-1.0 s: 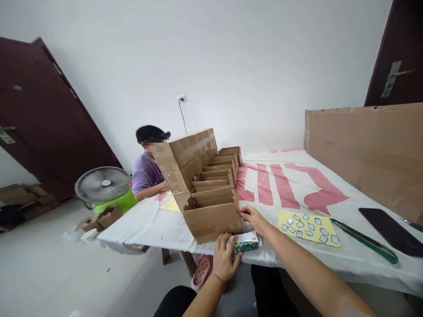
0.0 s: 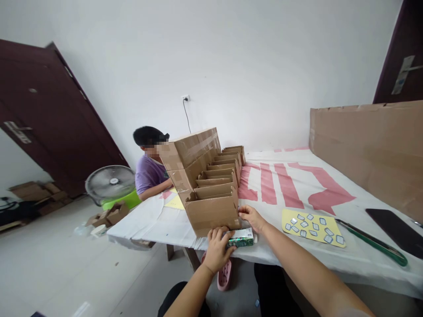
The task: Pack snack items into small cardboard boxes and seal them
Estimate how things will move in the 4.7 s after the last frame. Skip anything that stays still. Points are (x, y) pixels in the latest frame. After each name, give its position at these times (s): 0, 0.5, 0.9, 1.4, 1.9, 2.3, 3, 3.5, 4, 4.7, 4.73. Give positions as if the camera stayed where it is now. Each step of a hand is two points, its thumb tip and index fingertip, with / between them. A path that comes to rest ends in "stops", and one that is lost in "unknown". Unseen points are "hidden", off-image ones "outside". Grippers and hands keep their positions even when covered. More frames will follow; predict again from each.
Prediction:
green and white small carton: (241, 238) (238, 238) (238, 237) (238, 237) (233, 238) (217, 238) (219, 232) (220, 224) (220, 215) stops
open small cardboard box: (212, 212) (212, 211) (212, 212) (212, 212) (211, 212) (210, 209) (211, 203) (213, 198) (214, 193) stops
small blue-edged white label: hidden hidden hidden hidden (240, 212) (237, 229) (234, 232) (234, 233) (233, 234) (256, 276) (259, 280)
left hand: (235, 246)/(234, 234) (234, 246)/(233, 233) (234, 245)/(232, 233) (233, 246)/(232, 234) (227, 248)/(227, 232) (208, 247)/(210, 230) (208, 240)/(212, 224) (211, 230)/(215, 216) (214, 220)/(216, 210) (247, 266)/(247, 267) (251, 273)/(252, 275)
right hand: (237, 213)/(239, 210) (236, 213)/(238, 208) (235, 213)/(239, 209) (236, 204)/(236, 207) (239, 210)/(241, 211) (236, 229)/(239, 228) (236, 233)/(238, 233) (237, 235)/(237, 234) (237, 237)/(236, 235) (260, 273)/(260, 274) (264, 278)/(264, 280)

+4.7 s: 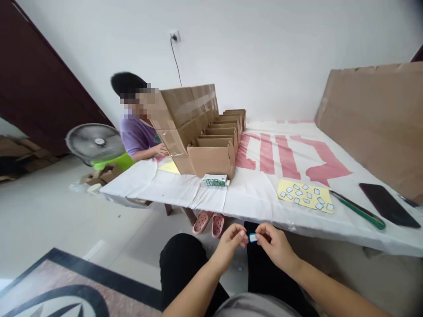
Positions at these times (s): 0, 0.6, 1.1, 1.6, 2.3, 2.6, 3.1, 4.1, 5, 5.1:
small blue-edged white label: (252, 237) (265, 272) (268, 273) (263, 256) (263, 257) (259, 255) (277, 190) (289, 183) (286, 180) (285, 180)
small blue-edged white label: hidden hidden hidden hidden hidden (268, 250) (277, 254) (280, 252) stops
left hand: (246, 232)/(246, 232) (264, 269)/(262, 269) (266, 275)/(264, 273) (268, 258)/(264, 264) (264, 257)/(260, 261) (261, 254)/(256, 258) (276, 193)/(273, 190) (285, 186)/(288, 185) (282, 183)/(286, 182) (282, 183)/(285, 182)
right hand: (257, 235)/(257, 236) (271, 265)/(267, 271) (272, 265)/(268, 267) (265, 261)/(265, 264) (270, 253)/(269, 259) (273, 249)/(273, 254) (280, 253)/(281, 259) (283, 251)/(283, 257) stops

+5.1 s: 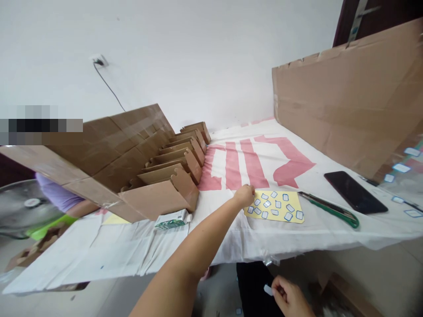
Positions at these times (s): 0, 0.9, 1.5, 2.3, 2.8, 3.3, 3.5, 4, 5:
small blue-edged white label: (268, 290) (269, 289) (270, 289) outside outside outside outside outside outside
left hand: (251, 197)/(255, 195) (250, 194)/(255, 193) (235, 199)/(238, 196) outside outside outside outside outside outside
right hand: (272, 289)/(273, 294) (273, 288)/(274, 294) (274, 286)/(275, 294) outside outside outside outside outside outside

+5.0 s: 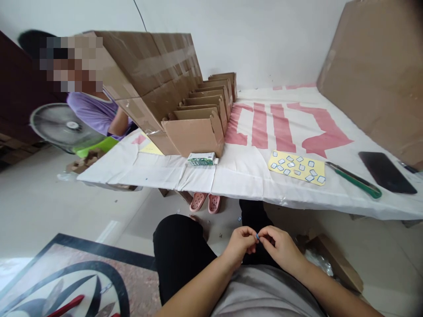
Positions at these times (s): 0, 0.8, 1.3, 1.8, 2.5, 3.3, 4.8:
small blue-edged white label: (257, 237) (257, 234) (253, 228) (247, 224) (247, 221) (246, 221) (271, 158)
small blue-edged white label: hidden hidden (259, 227) (285, 155) (273, 153) (271, 154) hidden
left hand: (257, 239)/(257, 239) (259, 235)/(256, 237) (252, 230)/(248, 233) (247, 220)/(241, 226) (245, 220)/(243, 223) (245, 223)/(243, 222) (250, 223)/(248, 224)
right hand: (262, 237)/(259, 241) (258, 232)/(258, 236) (260, 225)/(261, 231) (287, 156)/(285, 158) (277, 157)/(272, 157) (250, 208)/(249, 211) (270, 159)/(271, 154)

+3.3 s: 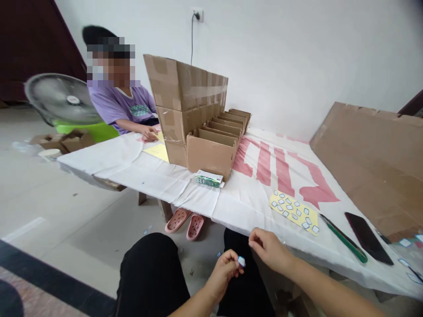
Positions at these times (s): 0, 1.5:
small blue-edged white label: (241, 261) (273, 196)
right hand: (251, 246)/(250, 249) (272, 197)/(273, 192)

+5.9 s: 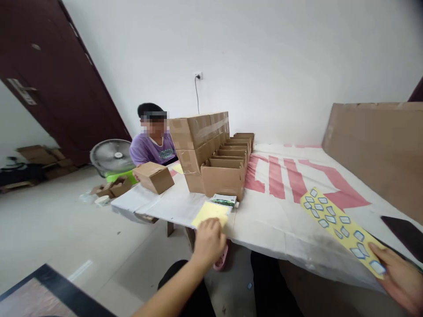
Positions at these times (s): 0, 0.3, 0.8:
yellow sheet covered in labels: (340, 229) (320, 216) (287, 224)
nearly empty yellow backing sheet: (211, 215) (265, 233) (311, 260)
small blue-edged white label: (314, 193) (300, 183) (269, 202)
left hand: (219, 233)/(223, 227) (297, 261)/(298, 248) (311, 271)/(307, 267)
right hand: (362, 240)/(366, 245) (343, 233)/(347, 235) (309, 226)/(311, 226)

